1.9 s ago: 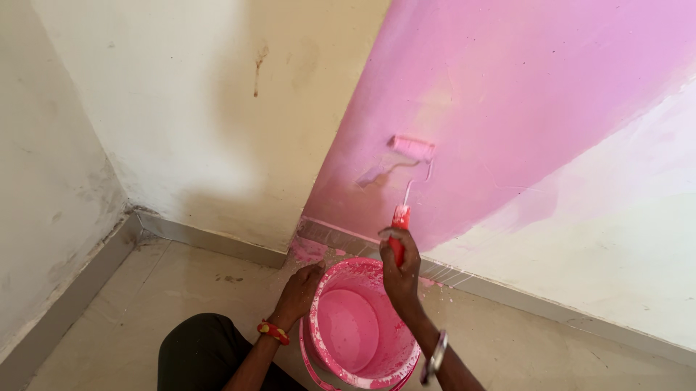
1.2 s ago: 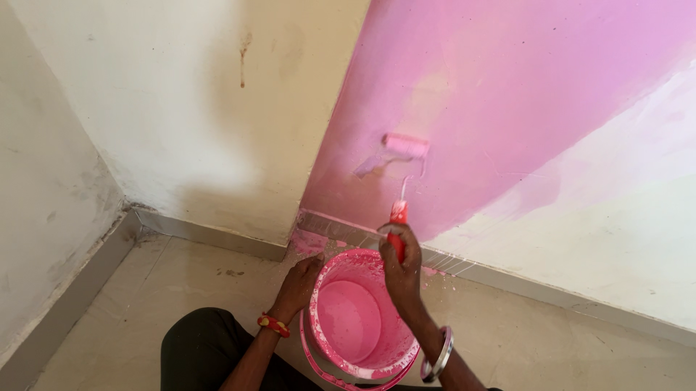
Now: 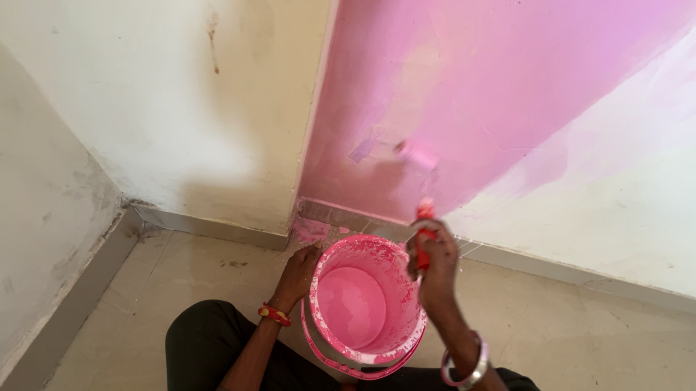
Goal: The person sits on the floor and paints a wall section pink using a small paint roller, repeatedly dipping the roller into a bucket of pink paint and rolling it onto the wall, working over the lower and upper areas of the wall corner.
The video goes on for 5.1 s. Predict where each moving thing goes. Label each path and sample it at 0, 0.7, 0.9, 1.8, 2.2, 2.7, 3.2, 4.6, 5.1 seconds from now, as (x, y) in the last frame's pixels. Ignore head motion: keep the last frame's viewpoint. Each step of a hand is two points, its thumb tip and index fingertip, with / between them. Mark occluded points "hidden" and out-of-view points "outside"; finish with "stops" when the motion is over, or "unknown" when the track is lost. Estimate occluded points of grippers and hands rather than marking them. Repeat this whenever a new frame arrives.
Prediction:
small paint roller with red handle: (426, 195) (498, 182) (504, 185) (461, 218) (429, 238) (478, 195) (427, 239) (588, 131) (503, 184)
left hand: (316, 246)/(324, 254) (313, 246)/(318, 261) (311, 248)/(317, 262) (298, 250)/(301, 262) (292, 251)/(292, 249) (286, 244)/(290, 263) (291, 244)/(297, 256) (301, 251)/(302, 249) (301, 246)/(307, 260)
right hand: (423, 238)/(415, 228) (475, 239)/(471, 228) (483, 241)/(480, 227) (464, 259)/(471, 236) (419, 271)/(409, 277) (461, 236)/(449, 230) (414, 267)/(407, 273) (546, 182)/(530, 184) (483, 218)/(474, 219)

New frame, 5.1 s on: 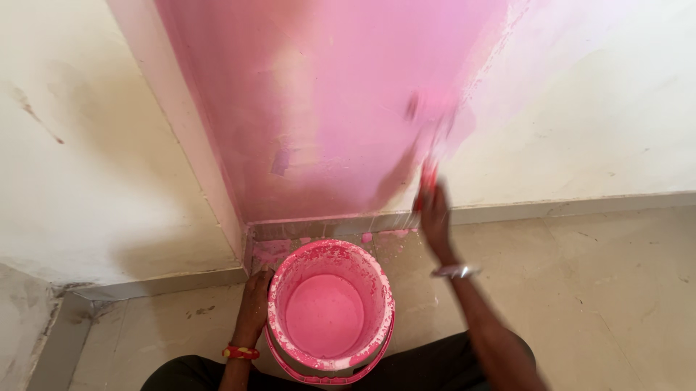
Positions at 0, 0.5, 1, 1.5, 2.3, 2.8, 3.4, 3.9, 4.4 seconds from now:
small paint roller with red handle: (433, 147) (460, 78) (440, 135) (488, 61) outside (408, 212) (470, 108) (442, 148) (429, 152)
right hand: (426, 185)/(419, 189) (441, 135)/(433, 140) (431, 177)/(428, 179) (463, 128)/(458, 122) outside (401, 238)/(396, 244) (444, 162)/(451, 154) (434, 186)/(447, 177) (423, 188)/(427, 171)

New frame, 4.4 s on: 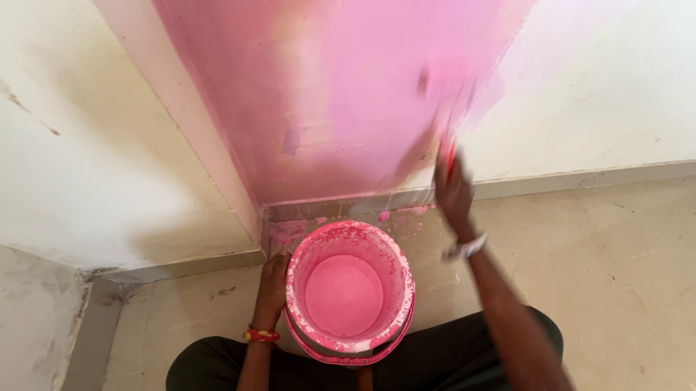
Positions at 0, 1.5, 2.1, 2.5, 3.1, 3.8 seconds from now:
small paint roller with red handle: (449, 122) (433, 184) (430, 189) (431, 182) (434, 144) (450, 100)
right hand: (443, 161)/(448, 143) (433, 211)/(429, 225) (419, 211)/(426, 217) (430, 209)/(430, 222) (420, 184)/(426, 162) (449, 155)/(447, 163)

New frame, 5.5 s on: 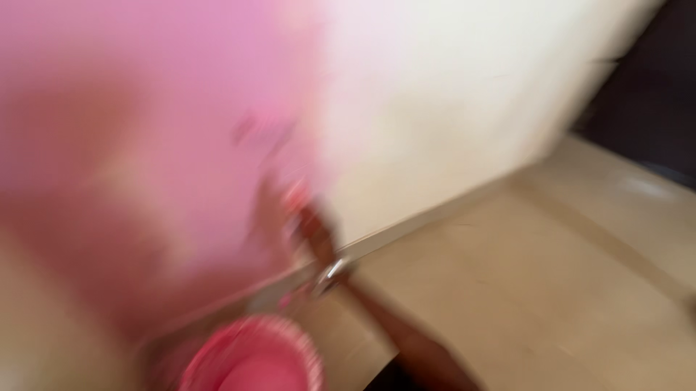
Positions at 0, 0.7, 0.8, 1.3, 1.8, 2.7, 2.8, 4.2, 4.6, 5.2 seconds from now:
small paint roller with red handle: (281, 172) (302, 276) (303, 245) (315, 158) (307, 227) (295, 265) (291, 238) (282, 171) (293, 273) (268, 200)
left hand: (175, 366)/(187, 364) (166, 383)/(184, 381) (165, 383)/(185, 382) (170, 382)/(181, 375) (167, 384)/(176, 376) (164, 367)/(182, 366) (168, 370)/(187, 372) (175, 386)/(188, 383) (175, 383)/(197, 385) (170, 386)/(193, 385)
right hand: (295, 209)/(300, 207) (309, 304)/(310, 311) (306, 276)/(307, 284) (316, 195)/(317, 205) (308, 258)/(308, 268) (299, 272)/(301, 273) (291, 260)/(290, 258) (281, 212)/(285, 217) (301, 299)/(307, 305) (274, 239)/(276, 241)

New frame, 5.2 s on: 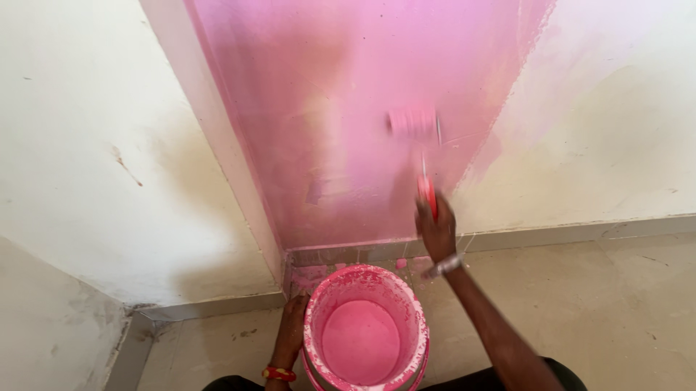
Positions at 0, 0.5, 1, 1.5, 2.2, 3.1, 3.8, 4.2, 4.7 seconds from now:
small paint roller with red handle: (423, 161) (456, 176) (491, 125) (480, 144) (476, 149) (473, 138) (517, 27) (454, 156) (503, 11)
left hand: (303, 291)/(317, 298) (300, 295)/(303, 295) (307, 291)/(311, 291) (305, 290)/(315, 294) (309, 292)/(318, 302) (312, 292)/(321, 305) (315, 293)/(325, 307) (312, 291)/(323, 298) (314, 292)/(324, 301)
right hand: (419, 200)/(419, 203) (455, 209)/(448, 218) (485, 162)/(472, 162) (481, 179)/(468, 178) (473, 181)/(464, 186) (471, 173)/(465, 178) (528, 14)/(513, 32) (449, 187)/(444, 195) outside

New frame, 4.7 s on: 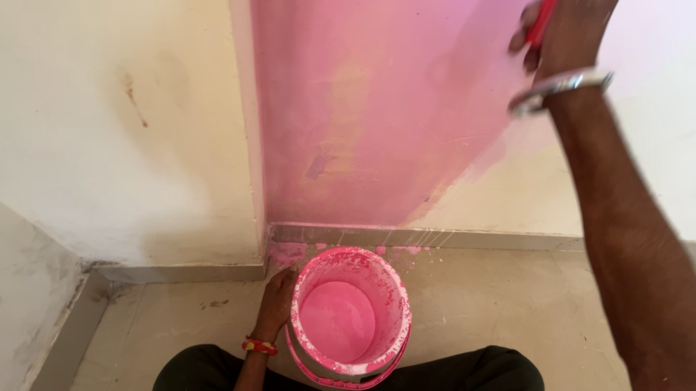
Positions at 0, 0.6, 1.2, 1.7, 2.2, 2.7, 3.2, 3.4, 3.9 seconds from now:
small paint roller with red handle: (541, 20) (472, 108) (476, 66) (433, 107) (420, 81) (419, 99) (449, 50) (404, 132) (446, 55)
right hand: outside/(545, 2) (459, 144)/(451, 152) (458, 104)/(449, 109) (424, 149)/(420, 150) (404, 122)/(400, 125) (409, 142)/(406, 148) (443, 46)/(437, 64) (395, 165)/(391, 169) (434, 81)/(428, 95)

